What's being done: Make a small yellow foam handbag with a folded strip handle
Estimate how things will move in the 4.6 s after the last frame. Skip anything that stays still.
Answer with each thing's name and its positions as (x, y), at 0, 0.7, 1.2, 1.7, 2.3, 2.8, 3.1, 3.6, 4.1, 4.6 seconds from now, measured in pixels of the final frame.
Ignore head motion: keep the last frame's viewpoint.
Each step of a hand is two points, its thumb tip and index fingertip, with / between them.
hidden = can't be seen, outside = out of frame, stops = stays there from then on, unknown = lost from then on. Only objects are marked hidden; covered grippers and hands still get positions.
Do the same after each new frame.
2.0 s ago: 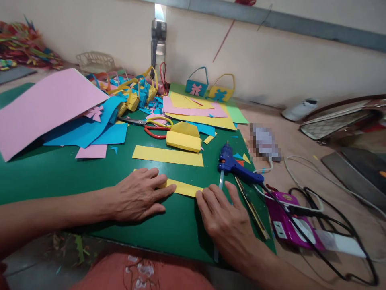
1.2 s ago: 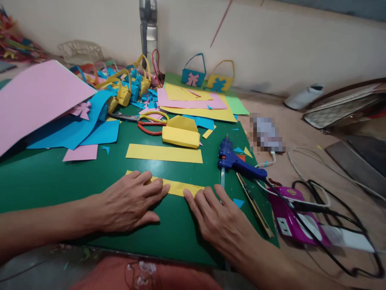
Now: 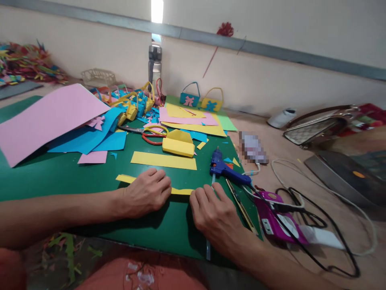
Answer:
narrow folded yellow foam strip: (174, 191) (163, 181) (162, 180) stops
left hand: (169, 190)/(167, 188) (155, 183)/(154, 186) (154, 178)/(152, 186) (154, 171)/(148, 179) (155, 170)/(148, 179) (153, 170)/(147, 179) (153, 170)/(146, 178) (153, 170)/(146, 178) (150, 170)/(150, 177) (150, 172)/(152, 180)
right hand: (199, 198)/(197, 205) (186, 188)/(182, 188) (187, 180)/(186, 190) (189, 178)/(188, 186) (188, 177)/(188, 184) (188, 178)/(188, 185) (188, 177)/(188, 185) (187, 177)/(188, 185) (179, 183)/(163, 173) (176, 186)/(167, 178)

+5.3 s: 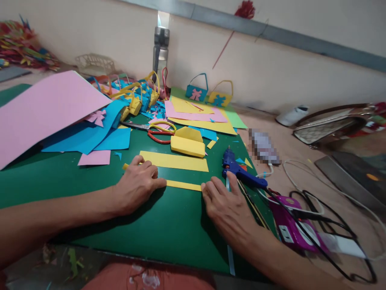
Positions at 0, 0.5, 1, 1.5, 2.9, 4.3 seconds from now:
narrow folded yellow foam strip: (173, 184) (168, 183) (171, 184) (186, 186) (168, 182) (169, 182)
left hand: (159, 177)/(163, 183) (160, 177)/(158, 185) (159, 177)/(159, 184) (175, 182)/(177, 182) (151, 175)/(144, 183) (149, 172)/(145, 180)
right hand: (212, 192)/(204, 187) (177, 194)/(176, 195) (212, 199)/(205, 196) (204, 184)/(197, 181) (189, 179)/(191, 189) (192, 180)/(192, 187)

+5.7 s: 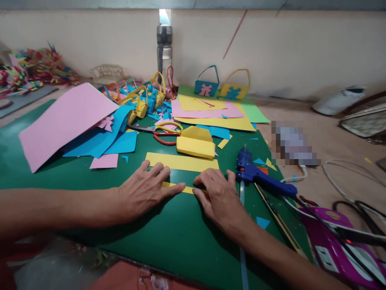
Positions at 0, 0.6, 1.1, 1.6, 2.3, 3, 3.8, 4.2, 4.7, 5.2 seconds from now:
narrow folded yellow foam strip: (188, 189) (183, 188) (183, 189) (176, 190) (184, 189) (196, 190) (204, 187) (219, 174) (188, 150) (188, 134)
wide yellow foam strip: (182, 163) (182, 163) (182, 163) (182, 163) (182, 163) (182, 163) (181, 162) (184, 161) (182, 174) (179, 175)
left hand: (164, 187)/(183, 185) (124, 182)/(143, 178) (180, 238)/(178, 192) (155, 223)/(156, 191) (166, 226)/(167, 190) (158, 221)/(161, 189) (166, 166)/(166, 169) (170, 165)/(169, 168) (166, 175)/(166, 178) (174, 187)/(171, 180)
right hand: (197, 186)/(196, 188) (197, 186)/(196, 187) (189, 194)/(183, 191) (210, 194)/(202, 190) (211, 195)/(200, 188) (225, 203)/(214, 198) (234, 195)/(229, 199) (244, 184)/(236, 189) (212, 164)/(210, 167) (217, 196)/(212, 199)

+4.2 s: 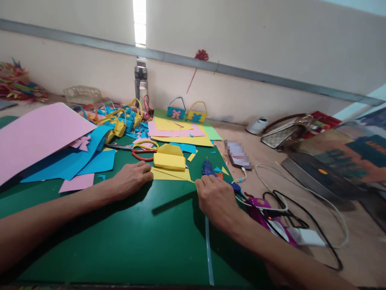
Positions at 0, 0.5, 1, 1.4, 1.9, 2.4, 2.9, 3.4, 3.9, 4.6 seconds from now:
narrow folded yellow foam strip: (188, 180) (163, 163) (162, 149) stops
wide yellow foam strip: (160, 173) (158, 184) (156, 186) (164, 172) (191, 173) (187, 176) (188, 185) (202, 179) (204, 181) (197, 185)
left hand: (148, 177)/(147, 181) (144, 188)/(144, 190) (152, 197)/(149, 192) (149, 183)/(154, 178) (179, 273)/(198, 234) (144, 235)/(153, 199) (145, 201)/(138, 174) (181, 203)/(178, 176) (181, 286)/(201, 239) outside
right hand: (205, 186)/(200, 191) (182, 173)/(181, 176) (187, 199)/(184, 203) (199, 176)/(197, 184) (209, 167)/(206, 168) (212, 169)/(208, 170) (210, 171)/(207, 172) (224, 164)/(218, 162) (224, 163)/(218, 162) (216, 167)/(211, 167)

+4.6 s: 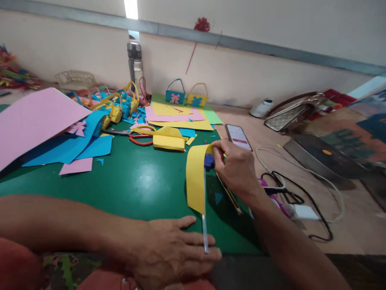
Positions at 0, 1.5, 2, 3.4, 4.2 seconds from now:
wide yellow foam strip: (195, 165) (168, 170) (154, 170) (155, 179) (157, 178)
left hand: (188, 289)/(208, 275) (168, 173)/(167, 163) (159, 183)/(160, 176) (150, 179)/(147, 188) (141, 175)/(136, 182)
right hand: (215, 146)/(210, 147) (199, 159)/(193, 165) (178, 180)/(176, 184) (175, 179)/(174, 187) (177, 176)/(179, 184)

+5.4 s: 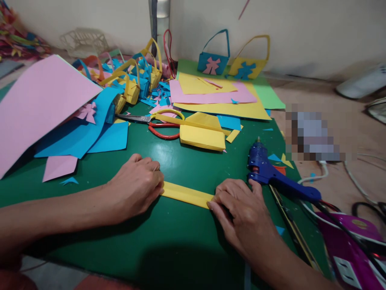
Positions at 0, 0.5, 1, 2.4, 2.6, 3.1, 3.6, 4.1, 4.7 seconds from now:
wide yellow foam strip: (182, 194) (184, 195) (184, 195) (182, 194) (183, 195) (183, 195) (181, 193) (185, 196) (191, 198)
left hand: (163, 183)/(154, 191) (163, 184)/(155, 192) (162, 184)/(155, 192) (163, 183)/(155, 191) (161, 183)/(153, 191) (163, 182)/(156, 189) (165, 195)/(183, 193) (155, 194)/(166, 191) (148, 197)/(166, 191)
right hand: (214, 196)/(215, 207) (217, 199)/(216, 209) (219, 199)/(217, 210) (218, 201)/(213, 202) (219, 199)/(212, 199) (221, 199)/(214, 203) (204, 209)/(185, 193) (224, 220)/(211, 207) (239, 220)/(228, 216)

